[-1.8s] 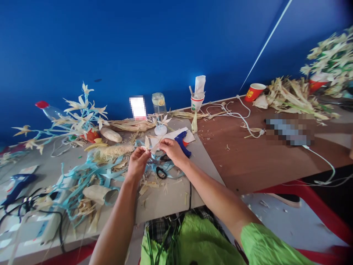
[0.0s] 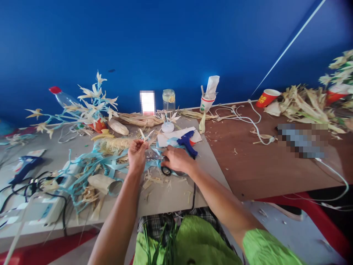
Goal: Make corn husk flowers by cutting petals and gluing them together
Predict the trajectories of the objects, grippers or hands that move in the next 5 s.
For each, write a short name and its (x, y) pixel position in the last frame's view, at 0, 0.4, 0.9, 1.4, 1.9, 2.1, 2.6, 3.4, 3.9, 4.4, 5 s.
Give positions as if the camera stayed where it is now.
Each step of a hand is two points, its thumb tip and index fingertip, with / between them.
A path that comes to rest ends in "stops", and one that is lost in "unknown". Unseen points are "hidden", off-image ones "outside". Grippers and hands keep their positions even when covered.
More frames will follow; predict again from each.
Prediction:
corn husk flower: (145, 137) (143, 136) (140, 136) (141, 136) (143, 136) (141, 135) (151, 138) (151, 140) (149, 138) stops
black-handled scissors: (165, 163) (165, 163) (169, 148) (172, 140) (174, 145) (175, 145) (174, 147) (173, 150) (175, 148) (176, 139) (158, 156)
right hand: (161, 163)/(164, 157) (167, 169)/(165, 159) (171, 151)/(169, 146) (172, 145)/(166, 139) (174, 154)/(171, 150) (176, 153)/(172, 149) (175, 156)/(170, 151) (179, 160)/(172, 155) (176, 154)/(173, 150) (174, 144)/(172, 138) (162, 159)/(162, 149)

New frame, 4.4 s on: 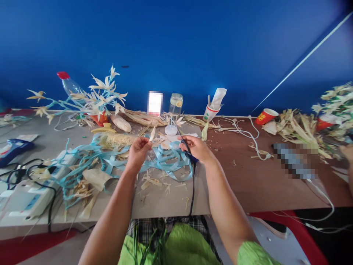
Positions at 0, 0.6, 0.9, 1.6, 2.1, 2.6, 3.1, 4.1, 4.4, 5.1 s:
corn husk flower: (152, 136) (153, 136) (153, 136) (160, 140) (166, 144) (165, 144) (164, 144) (151, 137) (162, 143) (168, 144)
black-handled scissors: (184, 142) (163, 157) (162, 159) (164, 164) stops
left hand: (153, 142)/(149, 142) (153, 142)/(149, 142) (154, 143)/(150, 142) (160, 145)/(156, 144) (167, 150)/(162, 148) (166, 151)/(161, 149) (164, 150)/(160, 148) (154, 144)/(150, 143) (164, 150)/(160, 148) (168, 154)/(164, 151)
right hand: (178, 146)/(176, 140) (164, 160)/(165, 150) (162, 157)/(163, 157) (169, 144)/(169, 146) (164, 152)/(164, 156) (163, 154)/(168, 161) (161, 154)/(165, 158) (179, 137)/(180, 142) stops

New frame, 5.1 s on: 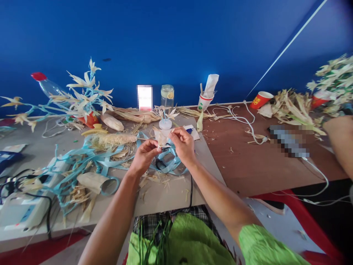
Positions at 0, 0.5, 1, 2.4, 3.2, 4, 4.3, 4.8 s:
corn husk flower: (161, 139) (161, 138) (160, 140) (155, 140) (158, 141) (153, 142) (153, 141) (157, 142)
blue hot glue gun: (189, 132) (189, 132) (189, 132) (189, 132) (180, 141) (185, 135) (187, 133) (195, 124)
white paper sheet: (182, 130) (182, 130) (182, 130) (182, 130) (182, 130) (172, 132) stops
right hand: (170, 134)/(172, 138) (168, 136)/(170, 139) (166, 137)/(169, 141) (158, 143)/(157, 146) (177, 139)/(177, 139) unknown

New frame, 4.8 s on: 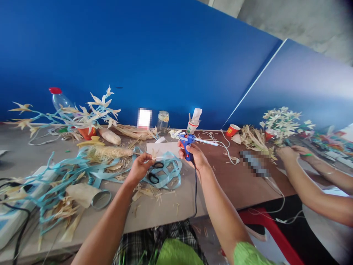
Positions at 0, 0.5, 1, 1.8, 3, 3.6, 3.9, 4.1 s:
blue hot glue gun: (187, 143) (180, 153) (181, 156) (178, 158) (178, 159) (180, 155) (181, 148) (179, 149)
right hand: (187, 148)/(182, 145) (179, 158)/(174, 156) (179, 163)/(175, 163) (176, 167)/(174, 168) (175, 166)/(175, 169) (176, 162)/(175, 164) (176, 154)/(180, 152) (177, 155)/(181, 152)

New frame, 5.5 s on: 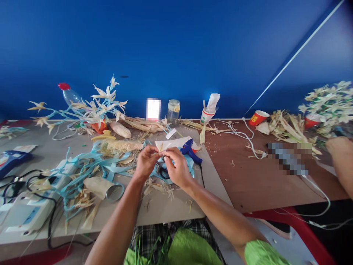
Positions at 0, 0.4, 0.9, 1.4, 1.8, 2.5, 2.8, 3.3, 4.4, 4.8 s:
corn husk flower: (162, 149) (162, 147) (161, 147) (165, 148) (164, 148) (164, 148) (165, 148) (165, 148) (149, 140) (143, 138)
left hand: (163, 153)/(158, 152) (162, 152)/(161, 151) (160, 152)/(160, 152) (159, 153)/(161, 153) (157, 153)/(160, 152) (158, 152)/(159, 153) (158, 152)/(160, 153) (158, 152)/(160, 153) (150, 146)/(147, 147) (145, 144)/(142, 146)
right hand: (167, 157)/(159, 154) (168, 157)/(160, 154) (169, 152)/(167, 149) (169, 149)/(168, 151) (174, 148)/(174, 151) (168, 149)/(168, 151) (167, 151)/(167, 152) (171, 151)/(172, 152) (175, 148)/(176, 152) (173, 154)/(173, 152)

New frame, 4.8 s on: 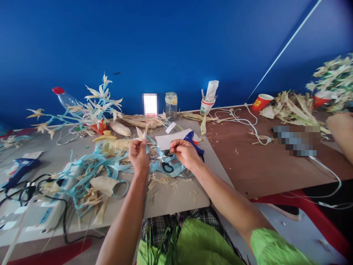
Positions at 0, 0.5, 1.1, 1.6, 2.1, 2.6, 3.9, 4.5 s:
corn husk flower: (142, 135) (135, 135) (137, 135) (137, 136) (142, 137) (130, 139) (137, 134) (162, 140)
left hand: (144, 141)/(142, 143) (138, 141)/(136, 143) (138, 141)/(137, 142) (140, 141)/(138, 143) (146, 141)/(142, 143) (134, 142)/(138, 143) (140, 141)/(139, 142) (164, 146)/(161, 147)
right hand: (173, 148)/(173, 145) (172, 146)/(171, 149) (168, 143)/(166, 142) (163, 144)/(162, 145) (164, 147)/(164, 146) (170, 138)/(170, 143) (158, 135)/(159, 138) (172, 131)/(172, 134)

